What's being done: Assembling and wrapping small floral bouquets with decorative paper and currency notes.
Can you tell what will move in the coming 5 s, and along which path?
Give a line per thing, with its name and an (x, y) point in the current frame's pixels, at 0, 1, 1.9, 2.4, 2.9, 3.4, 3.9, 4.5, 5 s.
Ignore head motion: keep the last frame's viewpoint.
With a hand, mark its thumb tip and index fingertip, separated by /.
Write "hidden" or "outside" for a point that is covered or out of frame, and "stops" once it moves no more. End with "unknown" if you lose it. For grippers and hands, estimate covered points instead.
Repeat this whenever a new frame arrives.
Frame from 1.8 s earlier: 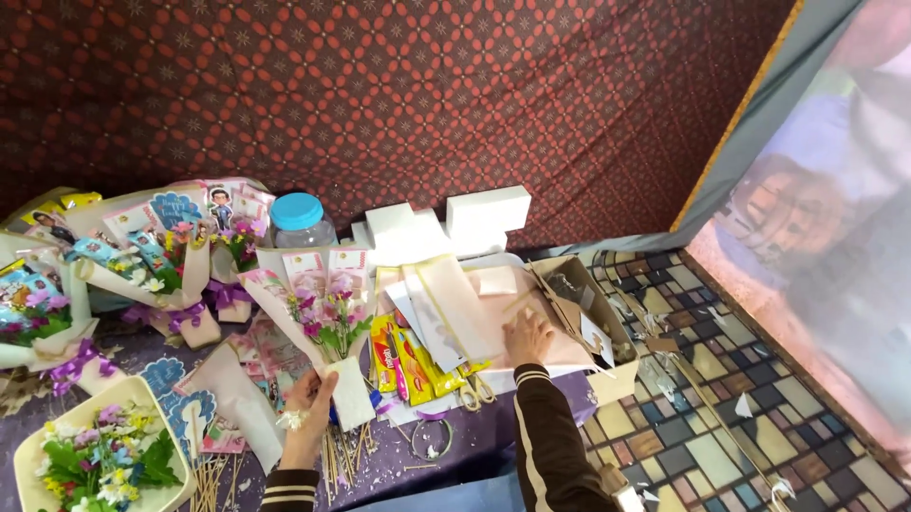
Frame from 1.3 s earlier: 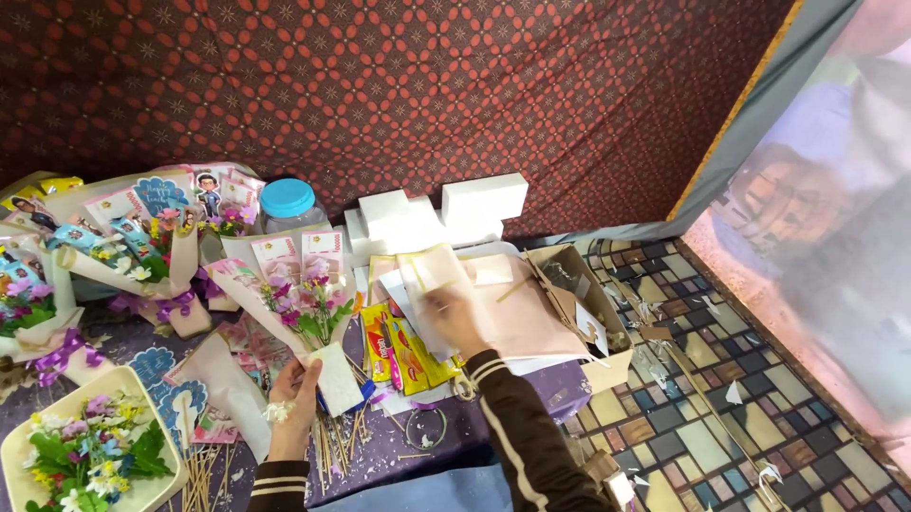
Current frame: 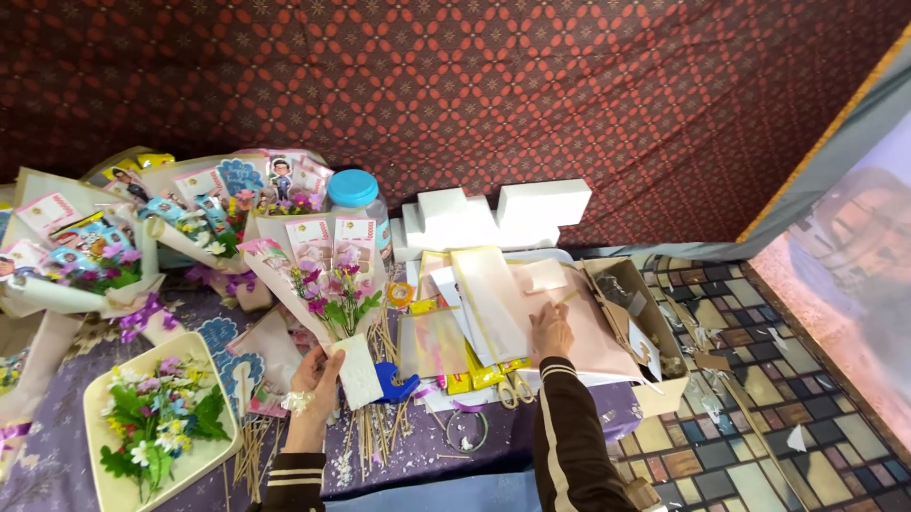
flower bouquet with banknotes and foam base: (333, 302) (316, 301) (365, 303) (352, 331) (335, 322) stops
translucent gold-edged wrapping sheet: (491, 302) (494, 294) (494, 291) (456, 291) (410, 337) (409, 332) (413, 327) (407, 325) (358, 317)
left hand: (340, 356)/(329, 347) (328, 348)/(318, 342) (363, 356)/(353, 348) (358, 340)/(336, 335) (383, 353)/(379, 338) (382, 350)/(383, 345) (385, 351)/(384, 348) (378, 348)/(376, 345) (329, 340)/(329, 339)
right hand: (534, 317)/(543, 315) (523, 278)/(520, 267) (507, 302)/(518, 285) (486, 313)/(487, 287) (437, 333)/(437, 321) (428, 329)/(435, 311) (431, 323)/(442, 307) (427, 337)/(433, 322) (504, 345)/(507, 341)

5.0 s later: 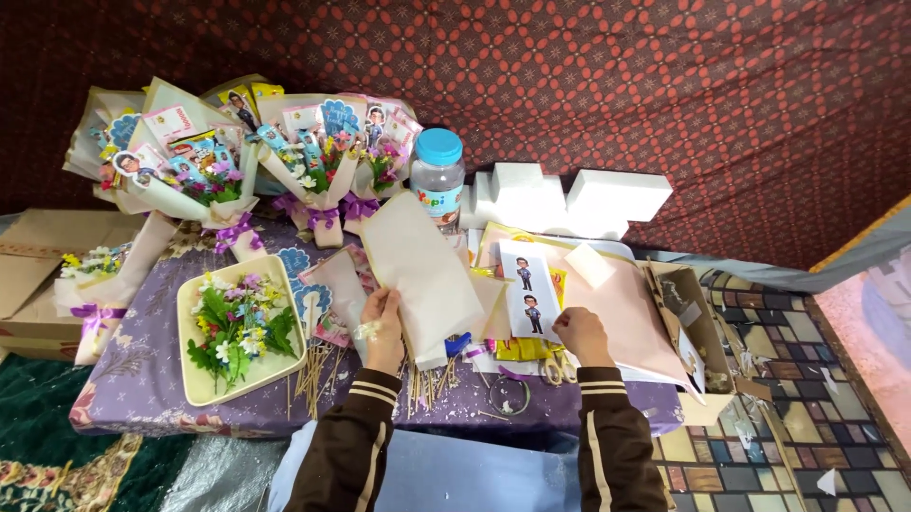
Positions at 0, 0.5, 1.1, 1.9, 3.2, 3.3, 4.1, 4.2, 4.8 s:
translucent gold-edged wrapping sheet: (420, 273) (430, 271) (401, 259) (461, 297) (335, 245) (334, 244) (337, 240) (359, 246) (361, 244)
cream-handled scissors: (557, 366) (555, 367) (621, 354) (541, 268) (443, 368) (444, 368) (436, 364) stops
left hand: (394, 289)/(392, 288) (407, 292)/(405, 294) (381, 288)/(382, 284) (421, 304)/(422, 297) (335, 285)/(334, 283) (332, 284)/(331, 283) (334, 277)/(333, 275) (346, 278)/(347, 276) (349, 278)/(348, 276)
right hand: (554, 328)/(557, 325) (548, 372)/(563, 354) (639, 355)/(636, 348) (496, 277)/(527, 263) (445, 370)/(412, 396) (452, 372)/(415, 396) (448, 371)/(438, 399) (447, 368)/(428, 398) (448, 370)/(427, 396)

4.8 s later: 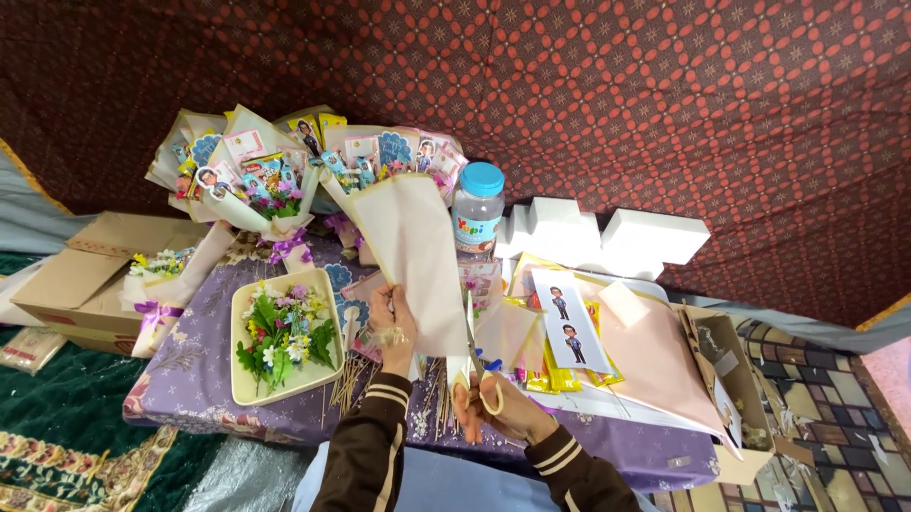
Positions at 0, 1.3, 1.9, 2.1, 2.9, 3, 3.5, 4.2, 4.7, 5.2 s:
translucent gold-edged wrapping sheet: (413, 260) (450, 277) (489, 307) (496, 318) (535, 367) (540, 360) (529, 374) (489, 339) (494, 320) (489, 322)
cut half of translucent wrapping sheet: hidden hidden hidden hidden hidden hidden (573, 330) (592, 365) stops
cream-handled scissors: (478, 373) (490, 345) (538, 311) (591, 297) hidden hidden hidden (625, 367) stops
left hand: (399, 290)/(398, 289) (423, 299)/(422, 297) (450, 310)/(450, 312) (453, 314)/(453, 314) (492, 319)/(498, 329) (492, 318)/(497, 329) (496, 336)/(494, 348) (502, 338)/(497, 335) (493, 323)/(460, 298) (481, 335)/(477, 344)
right hand: (490, 385)/(466, 409) (496, 346)/(474, 370) (552, 306)/(519, 326) (606, 289)/(563, 310) (580, 327)/(586, 331) (572, 348)/(576, 322) (608, 322)/(600, 317) (492, 322)/(509, 314) (513, 305)/(516, 298) (499, 313)/(506, 303)

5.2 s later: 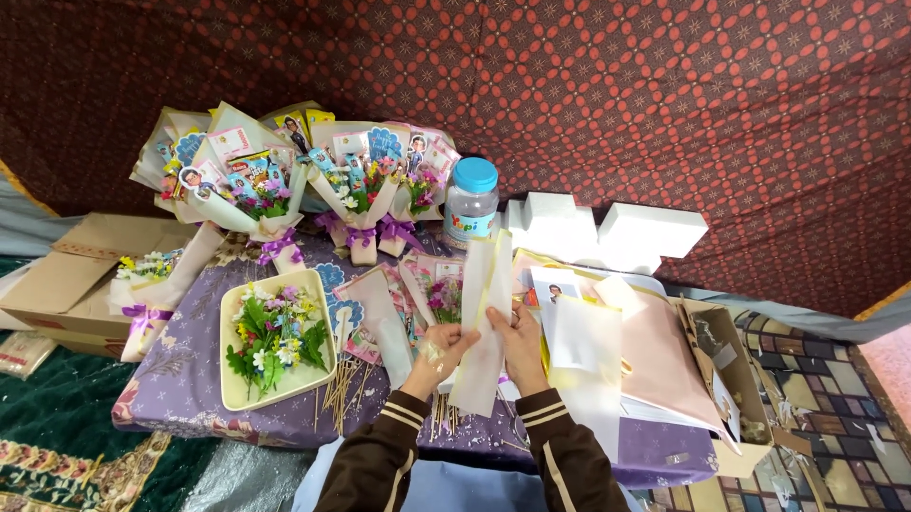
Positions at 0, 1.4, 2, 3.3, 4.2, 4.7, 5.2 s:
flower bouquet with banknotes and foam base: (440, 294) (450, 304) (463, 277) (459, 269) (418, 290) stops
translucent gold-edged wrapping sheet: (483, 321) (517, 296) (524, 272) (516, 268) (477, 303) (472, 316) (459, 310)
left hand: (475, 334)/(471, 344) (448, 334)/(424, 337) (471, 336)/(446, 308) (463, 335)/(444, 297) (460, 320)/(449, 308) (474, 345)/(465, 338) (457, 330)/(453, 325)
right hand: (493, 312)/(499, 302) (518, 329)/(527, 288) (501, 325)/(518, 272) (490, 326)/(517, 277) (490, 335)/(535, 277) (487, 325)/(519, 295) (494, 347)/(481, 309)

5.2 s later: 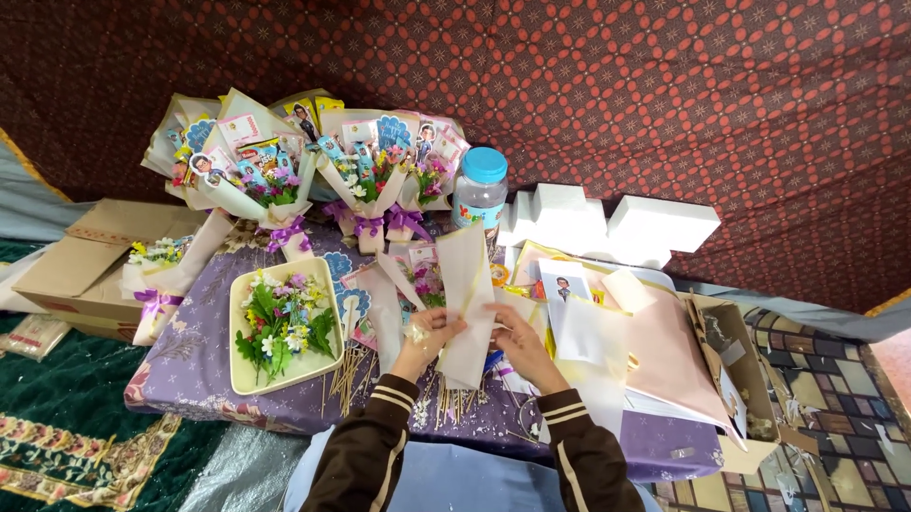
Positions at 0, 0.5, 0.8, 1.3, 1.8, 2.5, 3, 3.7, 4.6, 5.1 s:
translucent gold-edged wrapping sheet: (465, 303) (464, 281) (464, 280) (464, 279) (480, 277) (446, 273) (457, 279) (454, 265) (412, 246) (431, 251)
blue tape dispenser: (491, 360) (491, 360) (491, 360) (491, 360) (491, 360) (484, 353) (494, 311) (485, 322) (464, 297) (481, 301)
left hand: (463, 323)/(459, 318) (458, 319)/(457, 312) (456, 321)/(460, 312) (461, 322)/(454, 303) (466, 328)/(461, 312) (465, 316)/(443, 326) (473, 316)/(447, 320) (467, 320)/(450, 322) (437, 303)/(429, 298) (458, 303)/(441, 310)
right hand: (500, 341)/(488, 303) (485, 327)/(484, 332) (485, 321)/(488, 322) (480, 329)/(502, 297) (483, 319)/(498, 298) (499, 373)/(493, 354) (496, 332)/(497, 321) (496, 322)/(487, 326) (485, 323)/(496, 330) (481, 318)/(505, 308)

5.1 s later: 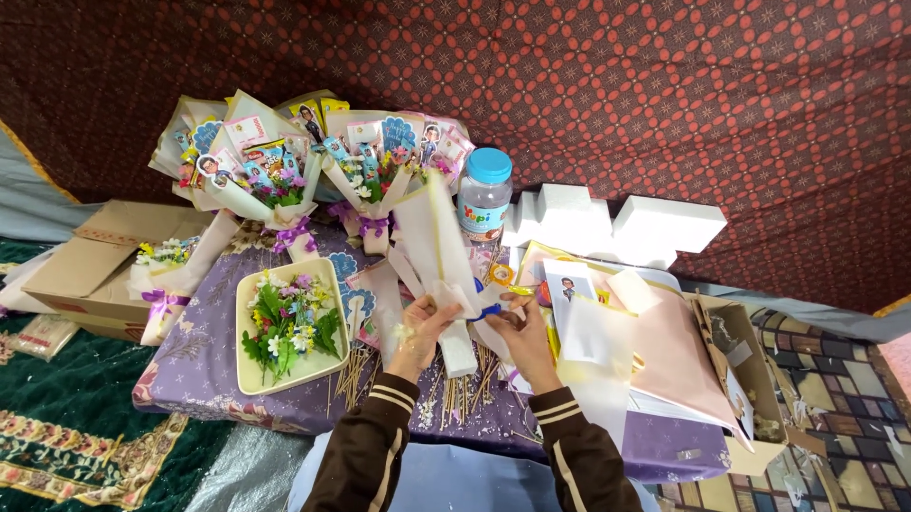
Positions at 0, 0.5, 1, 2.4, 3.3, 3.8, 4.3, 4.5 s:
flower bouquet with banknotes and foam base: (446, 316) (446, 316) (446, 316) (446, 316) (446, 316) (446, 316) (446, 316) (448, 297)
translucent gold-edged wrapping sheet: (437, 250) (456, 276) (460, 270) (495, 297) (490, 290) (485, 279) (491, 281) (535, 269)
blue tape dispenser: (487, 300) (501, 333) (491, 346) (491, 346) hidden hidden hidden hidden
left hand: (464, 302)/(447, 309) (466, 318)/(458, 315) (467, 321)/(460, 308) (466, 338)/(469, 324) (467, 319)/(467, 317) (467, 316)/(462, 311) (463, 314)/(461, 311) (455, 332)/(432, 349)
right hand: (487, 318)/(511, 308) (500, 315)/(527, 296) (482, 323)/(508, 297) (478, 336)/(478, 305) (492, 308)/(528, 292) (470, 324)/(485, 307) (479, 318)/(488, 309) (521, 302)/(528, 297)

